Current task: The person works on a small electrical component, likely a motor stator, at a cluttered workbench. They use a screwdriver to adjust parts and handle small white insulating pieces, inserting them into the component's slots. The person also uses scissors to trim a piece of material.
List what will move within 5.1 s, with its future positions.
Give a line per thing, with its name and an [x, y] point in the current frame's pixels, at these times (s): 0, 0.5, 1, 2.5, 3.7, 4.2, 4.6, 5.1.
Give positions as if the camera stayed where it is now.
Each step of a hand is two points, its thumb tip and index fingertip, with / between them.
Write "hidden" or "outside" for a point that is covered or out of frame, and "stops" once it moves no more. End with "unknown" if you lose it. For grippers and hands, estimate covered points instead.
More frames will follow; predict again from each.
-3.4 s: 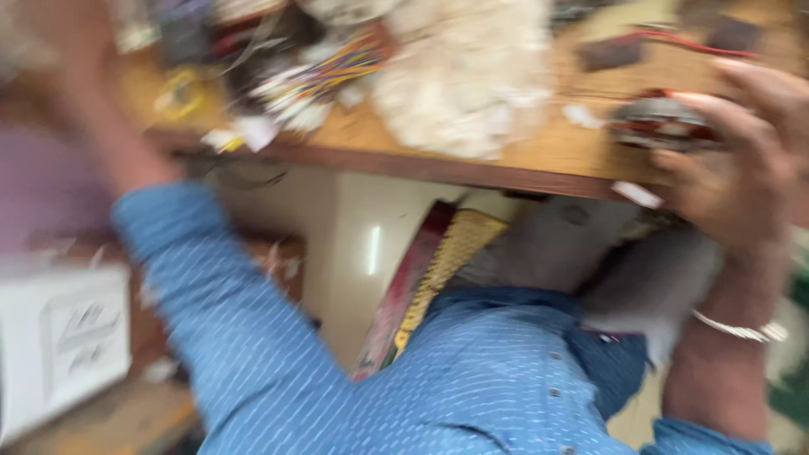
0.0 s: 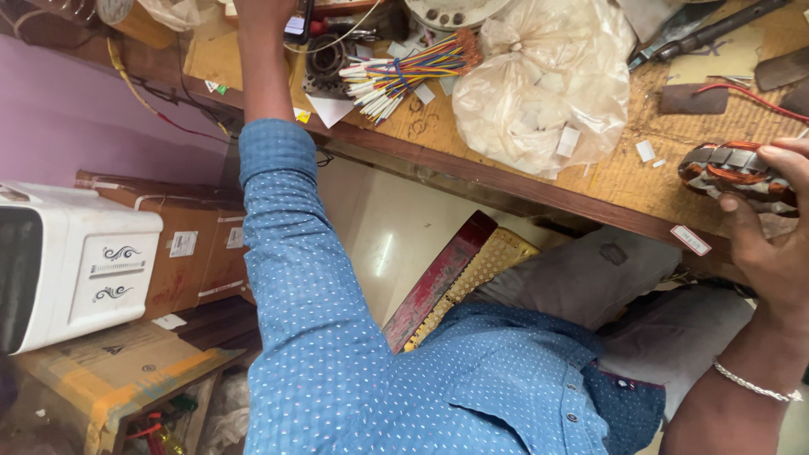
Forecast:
motor stator with copper windings: [740, 174] [739, 176] [786, 203] [788, 199] [798, 190] [777, 197] [757, 201] [763, 202]
green-handled screwdriver: hidden hidden hidden outside outside outside outside [778, 280]
right hand: [724, 190]/[765, 161] [720, 190]/[762, 167] [749, 209]/outside [759, 221]/outside outside outside outside [804, 293]/outside

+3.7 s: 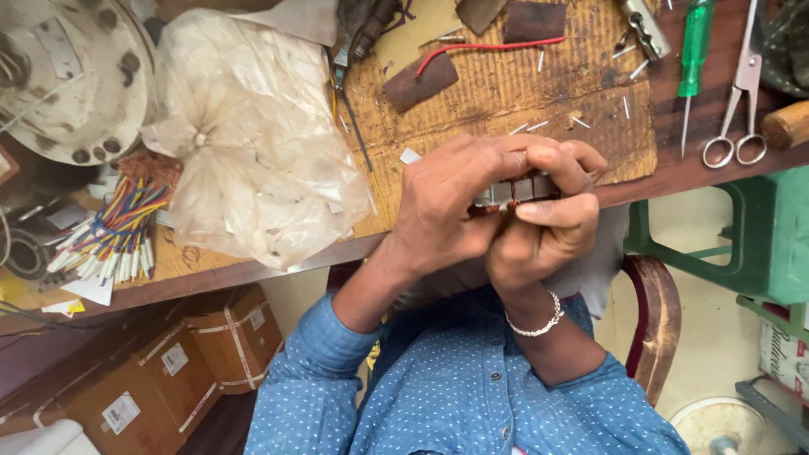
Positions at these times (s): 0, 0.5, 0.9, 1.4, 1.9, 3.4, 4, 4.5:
motor stator with copper windings: [516, 192] [505, 208] [497, 211] [503, 210] [503, 207] [518, 192] [526, 196] [515, 184]
green-handled screwdriver: [691, 66] [691, 66] [682, 89] [571, 250] [538, 245] [619, 141] [637, 170] [637, 170]
left hand: [512, 198]/[514, 164] [515, 222]/[506, 184] [500, 220]/[500, 192] [501, 221]/[503, 190] [514, 224]/[507, 183] [498, 206]/[518, 168] [510, 210]/[530, 174] [506, 194]/[520, 152]
right hand: [521, 178]/[527, 203] [745, 120]/[699, 104] [702, 127]/[689, 93] [581, 283]/[582, 252] [556, 295]/[556, 265] [620, 184]/[621, 167] [561, 206]/[535, 218] [662, 191]/[646, 191]

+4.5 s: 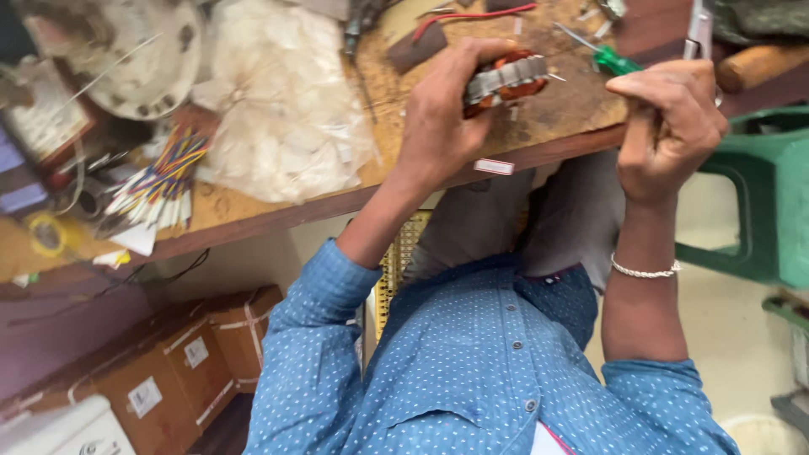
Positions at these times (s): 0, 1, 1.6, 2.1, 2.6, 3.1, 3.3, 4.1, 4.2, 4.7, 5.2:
steel scissors: [698, 32] [691, 70] [694, 81] [689, 187] [505, 232] [504, 233] [501, 230] [699, 77] [698, 63] [691, 47] [691, 47]
small white insulating piece: hidden hidden [339, 148] [331, 125] [493, 192] [491, 194] [487, 195] [474, 191] [469, 195] [504, 214] [495, 230]
left hand: [499, 99]/[507, 38] [358, 144]/[347, 135] [340, 139]/[328, 133] [322, 136]/[324, 123] [484, 188]/[488, 175] [482, 187]/[483, 184] [479, 186]/[482, 182] [468, 199]/[464, 192] [464, 201]/[456, 185] [488, 224]/[489, 218] [490, 231]/[495, 222]
right hand: [635, 86]/[620, 82] [682, 154]/[706, 133] [690, 152]/[689, 155] [624, 206]/[641, 195] [496, 309]/[473, 242] [502, 306]/[479, 244] [499, 303]/[480, 249] [675, 139]/[709, 127] [686, 126]/[716, 117] [509, 228]/[510, 204] [521, 249]/[511, 227]

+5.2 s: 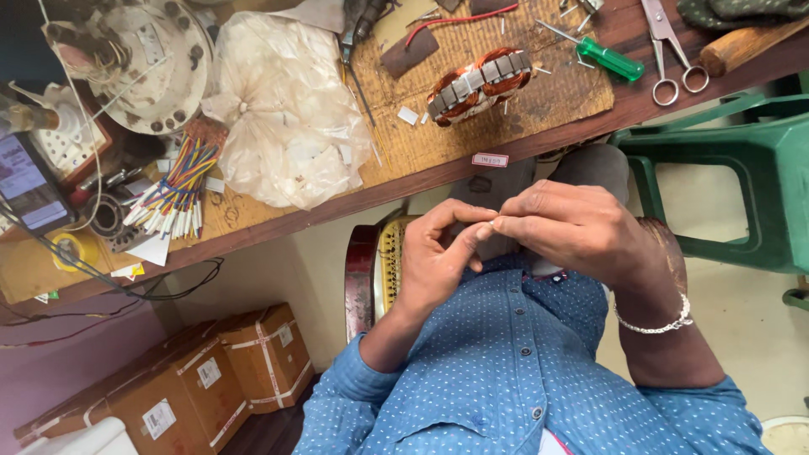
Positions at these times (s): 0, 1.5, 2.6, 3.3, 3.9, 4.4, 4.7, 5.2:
small white insulating piece: [490, 224] [493, 216] [513, 213] [493, 247] [506, 242] [501, 223] [500, 225] [506, 248]
left hand: [487, 226]/[492, 218] [493, 220]/[486, 215] [505, 221]/[504, 211] [493, 250]/[492, 244] [499, 249]/[498, 234] [492, 231]/[488, 216] [499, 232]/[495, 219] [504, 255]/[505, 237]
right hand: [516, 240]/[503, 219] [496, 215]/[495, 204] [511, 217]/[521, 211] [502, 252]/[505, 236] [508, 241]/[517, 225] [499, 226]/[506, 214] [502, 228]/[507, 215] [517, 244]/[515, 240]

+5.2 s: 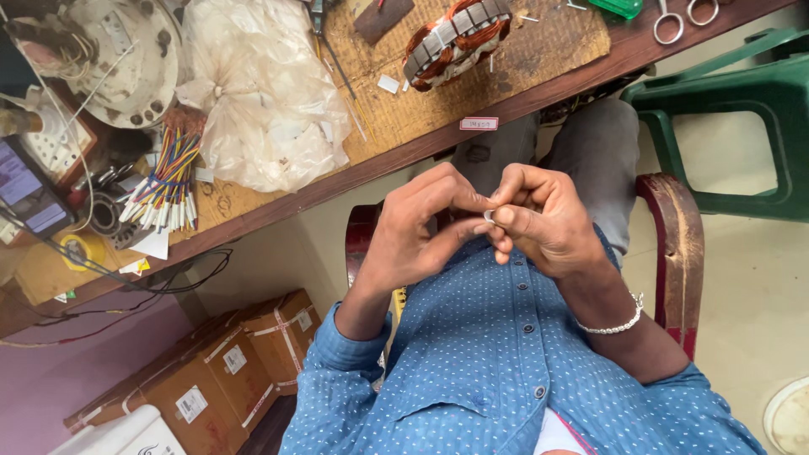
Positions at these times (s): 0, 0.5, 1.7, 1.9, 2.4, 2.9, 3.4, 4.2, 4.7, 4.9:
small white insulating piece: [489, 216] [467, 190] [468, 47] [461, 41] [475, 51] [471, 54] [467, 44] [447, 48] [456, 50] [458, 54]
left hand: [486, 223]/[486, 204] [460, 188]/[460, 183] [455, 56]/outside [443, 58]/outside [465, 59]/outside [465, 60]/[469, 0] [450, 59]/outside [448, 60]/outside [449, 65]/[463, 8] [452, 64]/[469, 10]
right hand: [502, 211]/[501, 207] [485, 192]/[482, 191] [476, 34]/[478, 37] [476, 37]/[474, 31] [508, 56]/[476, 55] [503, 56]/[477, 58] [493, 60]/[464, 51] [477, 65]/[449, 49] [488, 70]/[458, 55] [492, 77]/[461, 57]

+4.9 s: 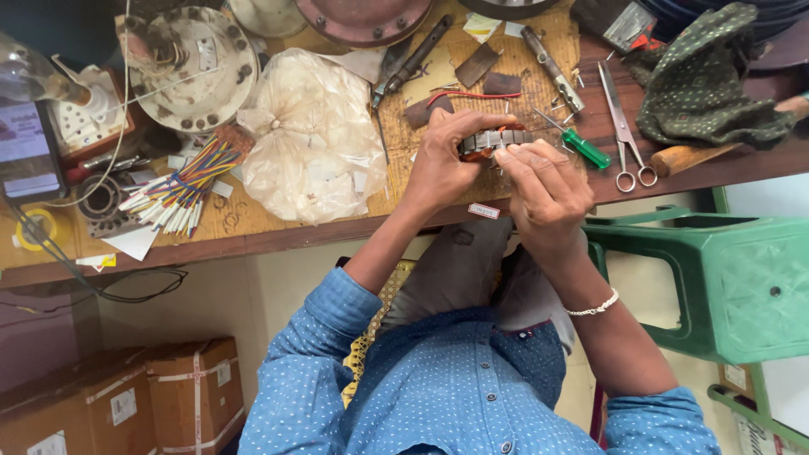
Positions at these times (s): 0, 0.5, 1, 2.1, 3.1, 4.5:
motor stator with copper windings: [494, 143] [499, 146] [495, 160] [507, 153] [500, 144] [480, 152]
small white insulating piece: [499, 148] [500, 158] [496, 175] hidden hidden hidden
left hand: [488, 154]/[512, 120] [498, 161]/[517, 125] [500, 192]/[506, 137] [502, 166]/[497, 126] [499, 168]/[495, 117] [496, 181]/[470, 107]
right hand: [520, 170]/[503, 150] [512, 164]/[517, 147] [500, 184]/[519, 133] [498, 171]/[523, 115] [498, 170]/[525, 104] [504, 168]/[500, 116]

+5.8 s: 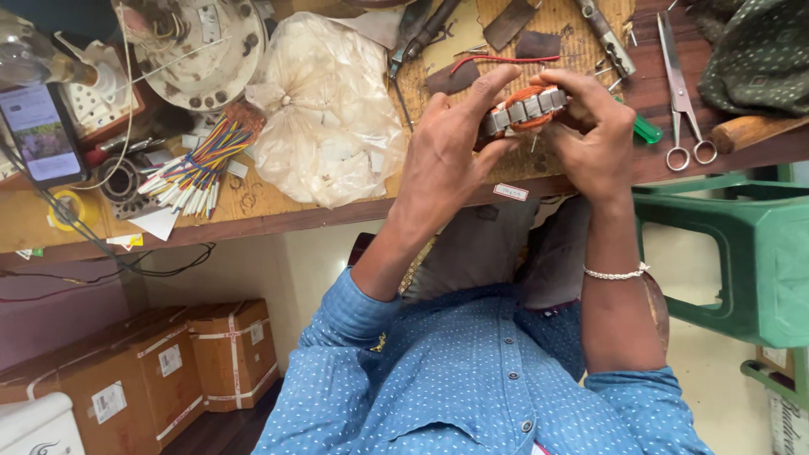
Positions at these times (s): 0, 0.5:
left hand: [515, 147]/[512, 64] [525, 134]/[536, 73]
right hand: [537, 120]/[545, 70] [542, 135]/[556, 110]

